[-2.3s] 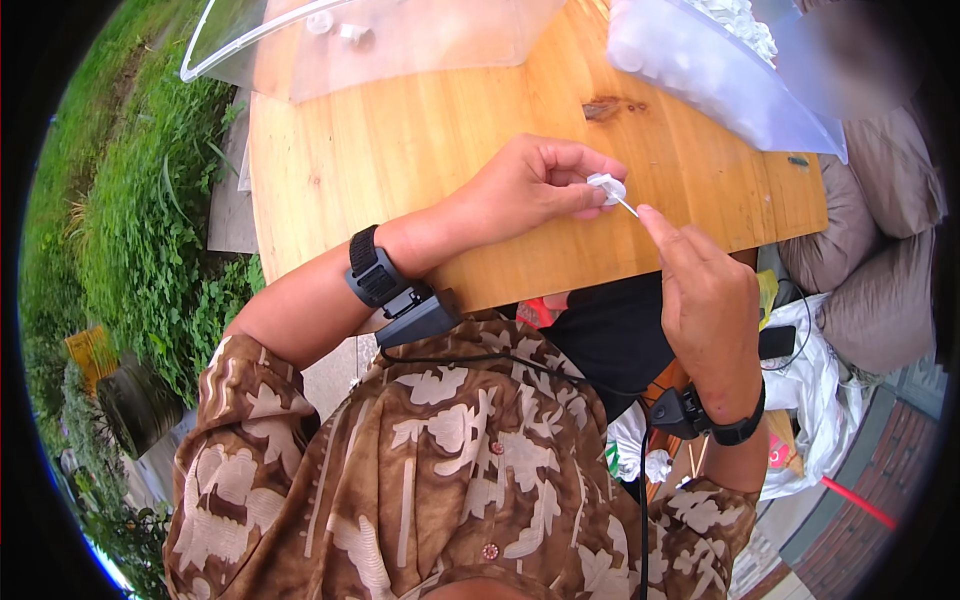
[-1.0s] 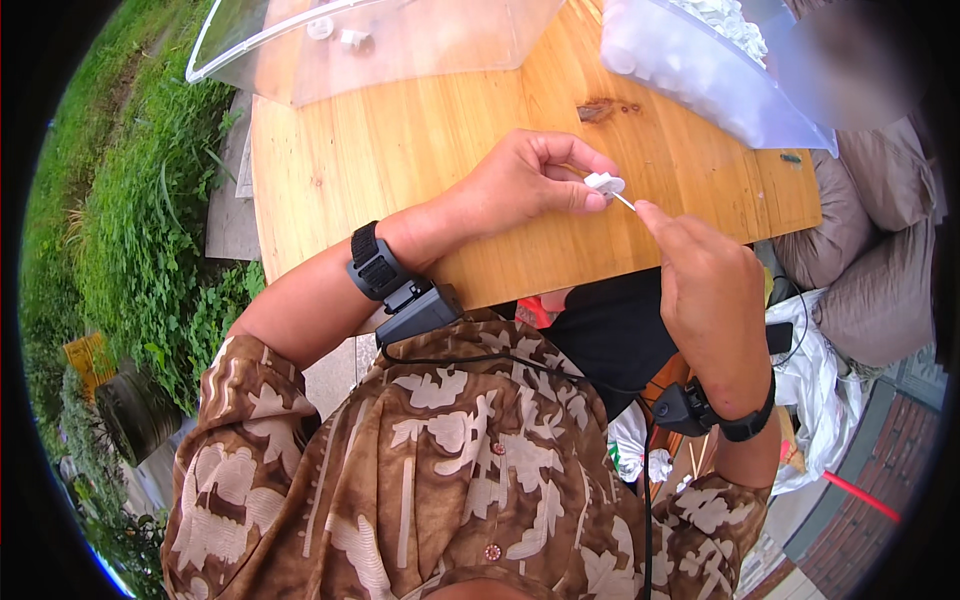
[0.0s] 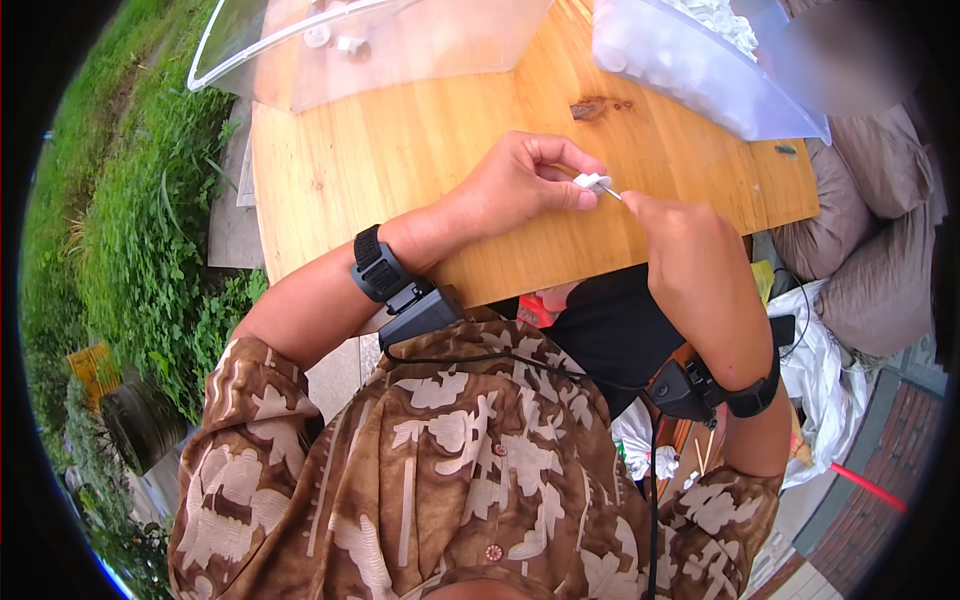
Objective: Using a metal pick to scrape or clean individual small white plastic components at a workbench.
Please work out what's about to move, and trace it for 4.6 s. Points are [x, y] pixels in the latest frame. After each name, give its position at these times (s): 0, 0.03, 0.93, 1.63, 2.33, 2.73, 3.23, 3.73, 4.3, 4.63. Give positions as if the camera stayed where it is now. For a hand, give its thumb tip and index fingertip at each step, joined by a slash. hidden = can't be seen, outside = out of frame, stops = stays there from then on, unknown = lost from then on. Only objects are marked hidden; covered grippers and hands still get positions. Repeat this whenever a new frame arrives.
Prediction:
metal pick with dark handle: [617, 195] [616, 194] [626, 187] [617, 186] [606, 180] [636, 159] [610, 169] [602, 171] [609, 166] [604, 163]
small round white plastic component: [593, 183] [592, 182] [599, 177] [593, 176] [584, 179] [578, 161] stops
left hand: [594, 196]/[598, 178] [594, 195]/[597, 177] [597, 194]/[603, 168] [589, 193]/[595, 169] [581, 194]/[584, 173] [575, 179]/[580, 151] [578, 176]/[584, 152] [578, 178]/[583, 156] [576, 173]/[584, 148] [576, 172]/[581, 146]
right hand: [663, 231]/[638, 202] [663, 229]/[639, 201] [672, 218]/[649, 194] [656, 236]/[644, 192] [636, 213]/[639, 211] [690, 203]/[661, 162] [658, 214]/[630, 167] [653, 204]/[623, 172] [660, 209]/[631, 166] [652, 203]/[625, 165]

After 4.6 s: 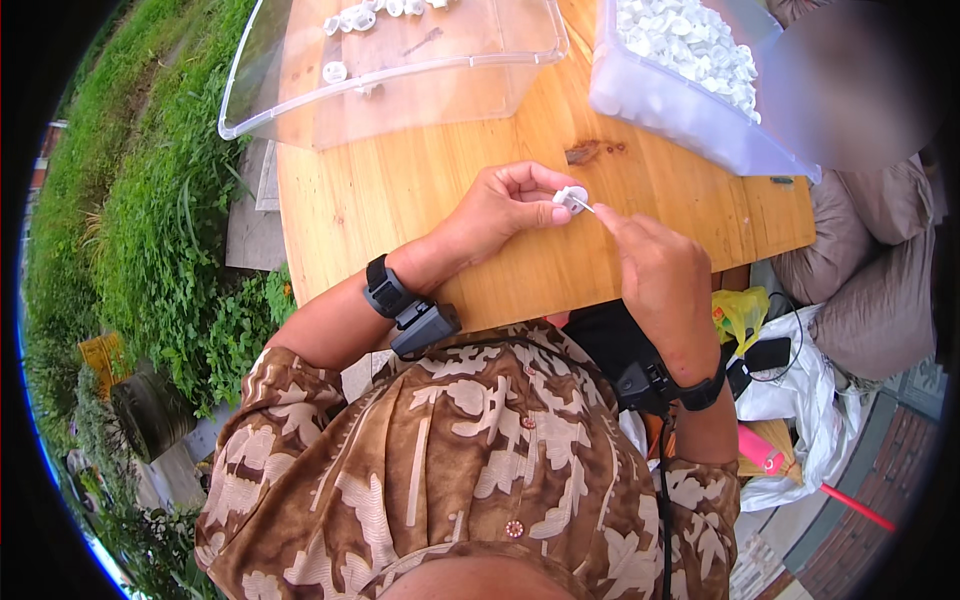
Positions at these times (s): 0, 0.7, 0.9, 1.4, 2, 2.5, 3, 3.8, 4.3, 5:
metal pick with dark handle: [590, 208] [580, 213] [579, 213] [578, 216] [576, 212] [575, 208] [578, 208] [579, 211] [608, 213] [617, 189]
right hand: [631, 245]/[609, 211] [616, 259]/[593, 215] [614, 258]/[594, 214] [615, 262]/[596, 217] [612, 258]/[591, 214] [610, 252]/[595, 208] [615, 255]/[597, 209] [614, 256]/[596, 212] [609, 228]/[613, 183] [599, 219]/[604, 167]

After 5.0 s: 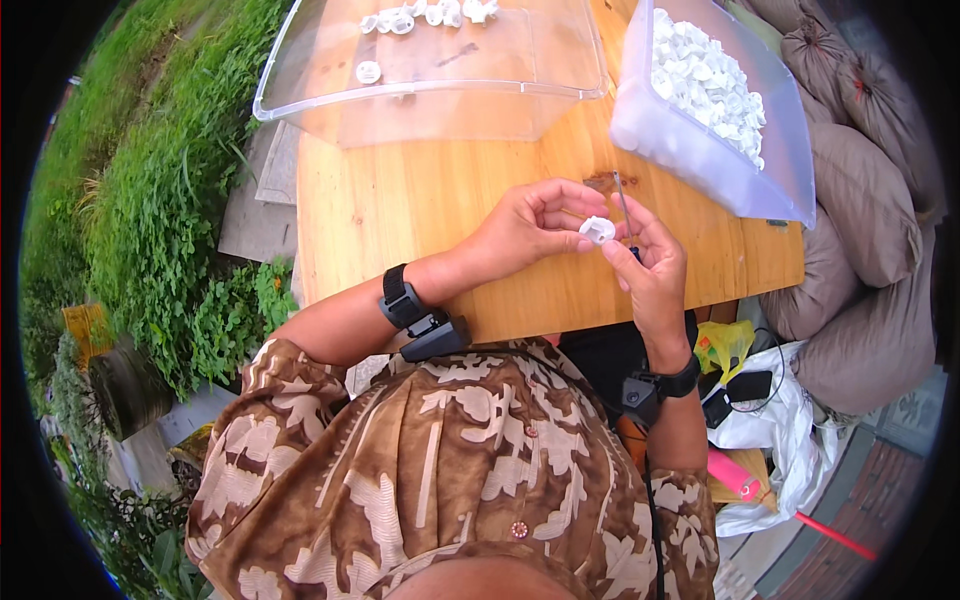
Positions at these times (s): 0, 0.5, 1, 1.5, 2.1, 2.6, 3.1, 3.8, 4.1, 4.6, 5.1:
metal pick with dark handle: [627, 217] [655, 182] [674, 122] [667, 66] [593, 6] [718, 109] [748, 98] [621, 189] [637, 189] [635, 191] [643, 194]
small round white plastic component: [597, 229] [625, 206] [635, 143] [627, 87] [560, 40] [444, 24] stops
small round white plastic component: hidden hidden hidden hidden hidden hidden hidden [611, 192] [609, 193] [611, 204] [618, 212]
left hand: [585, 241]/[598, 203] [591, 235]/[597, 220] [587, 218]/[582, 250] [591, 241]/[596, 248] [591, 246]/[597, 248] unknown
right hand: [608, 244]/[617, 196] [635, 220]/[644, 161] [654, 158]/[661, 90] [650, 95]/[653, 35] [597, 33]/outside [714, 123]/[712, 99] [739, 101]/[744, 95] [616, 209]/[615, 196] [612, 212]/[616, 177] [617, 210]/[620, 204] [625, 219]/[624, 212]

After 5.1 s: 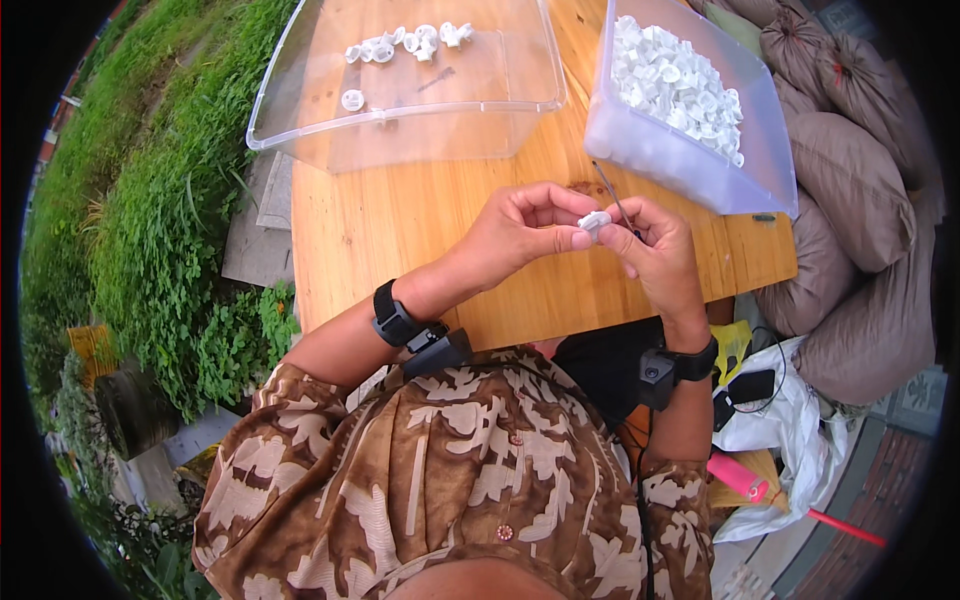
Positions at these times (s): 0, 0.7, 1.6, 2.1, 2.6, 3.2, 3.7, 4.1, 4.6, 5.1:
metal pick with dark handle: [618, 202] [623, 200] [589, 228] [602, 230] [592, 232] [585, 236] [587, 237] [590, 245] [625, 234] [606, 219]
small round white plastic component: [594, 222] [576, 198] [575, 203] [577, 205] [578, 205] [577, 209] [578, 222] [577, 224] [583, 228] [572, 216]
left hand: [584, 237]/[592, 212] [567, 208]/[571, 187] [567, 218]/[567, 193] [568, 221]/[569, 196] [569, 222]/[571, 196] [569, 225]/[570, 200] [571, 236]/[574, 213] [570, 238]/[576, 216] [571, 232]/[581, 216] [569, 223]/[577, 209]
right hand: [601, 228]/[601, 222] [623, 224]/[611, 213] [595, 250]/[583, 226] [602, 253]/[592, 229] [599, 255]/[587, 230] [597, 261]/[589, 232] [614, 278]/[603, 237] [612, 278]/[599, 243] [606, 246]/[613, 210] [599, 239]/[595, 222]

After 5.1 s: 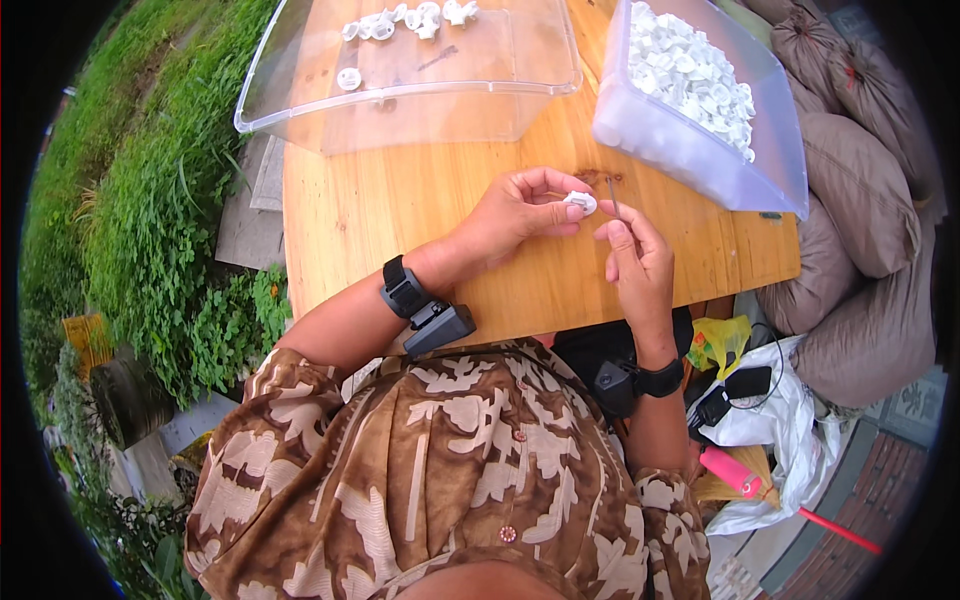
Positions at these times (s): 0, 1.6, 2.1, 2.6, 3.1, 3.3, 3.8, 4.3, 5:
metal pick with dark handle: [615, 207] [599, 230] stops
left hand: [578, 210]/[585, 195] [577, 223]/[576, 212] stops
right hand: [608, 227]/[603, 210] [631, 268]/[614, 232] [627, 267]/[609, 234] [626, 262]/[610, 236] [625, 262]/[611, 237] [625, 261]/[610, 239] [628, 262]/[612, 240] [624, 263]/[610, 240] [632, 258]/[615, 238]

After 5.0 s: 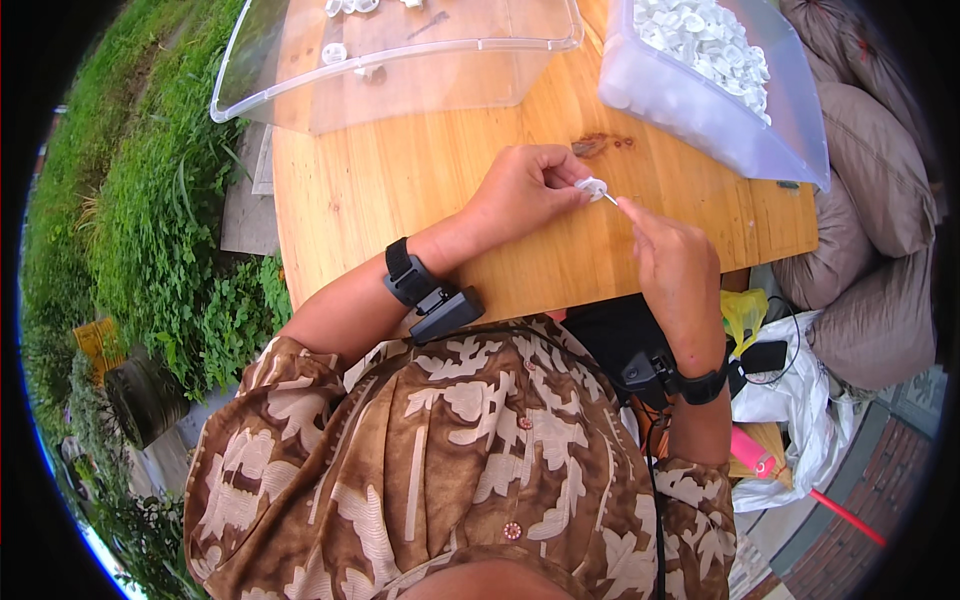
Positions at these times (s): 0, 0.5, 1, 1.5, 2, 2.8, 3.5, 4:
metal pick with dark handle: [612, 199] [609, 201] [605, 198] [601, 192] [609, 195] [601, 191] [607, 180] [607, 182]
small round white plastic component: [591, 187] [591, 188] [588, 189] [585, 184] [586, 185] [586, 187] [587, 165] [587, 163]
left hand: [585, 193]/[584, 185] [586, 193]/[584, 184] [583, 195]/[583, 185] [579, 192]/[580, 183] [579, 190]/[581, 181] [577, 192]/[579, 183] [580, 173]/[582, 158] [581, 169]/[584, 157]
right hand: [646, 229]/[627, 207] [645, 231]/[625, 204] [641, 229]/[621, 202] [635, 222]/[622, 203] [648, 229]/[630, 199] [639, 221]/[626, 202] [635, 224]/[619, 185] [635, 225]/[618, 183]

